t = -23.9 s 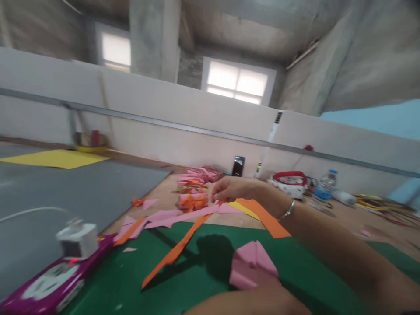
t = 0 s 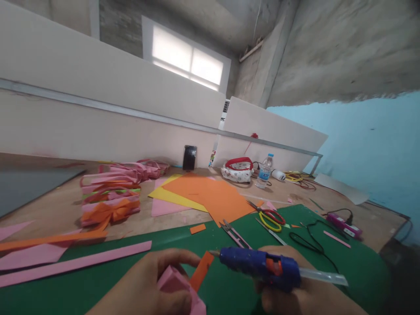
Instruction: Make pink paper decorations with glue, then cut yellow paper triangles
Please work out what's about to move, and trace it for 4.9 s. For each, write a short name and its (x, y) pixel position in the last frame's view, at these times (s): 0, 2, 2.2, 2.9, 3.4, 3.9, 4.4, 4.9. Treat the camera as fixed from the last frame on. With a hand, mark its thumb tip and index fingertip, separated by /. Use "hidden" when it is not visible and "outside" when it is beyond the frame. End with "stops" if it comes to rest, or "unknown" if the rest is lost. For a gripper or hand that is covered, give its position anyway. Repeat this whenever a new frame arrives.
folded pink paper decoration: hidden hidden (195, 285) (191, 288) (195, 291) (191, 292) (188, 294) (185, 295)
short orange paper strip: hidden hidden (194, 240) (192, 239) (191, 253) (193, 262) (192, 264) (190, 267)
blue hot glue gun: (261, 266) (296, 229) (297, 230) (303, 235) stops
right hand: (259, 301)/(256, 289) (296, 238)/(299, 235) (281, 236)/(275, 229) (194, 258)/(193, 243) (197, 254)/(192, 248) (201, 251)/(189, 254) (202, 257)/(189, 263) (197, 262)/(192, 265)

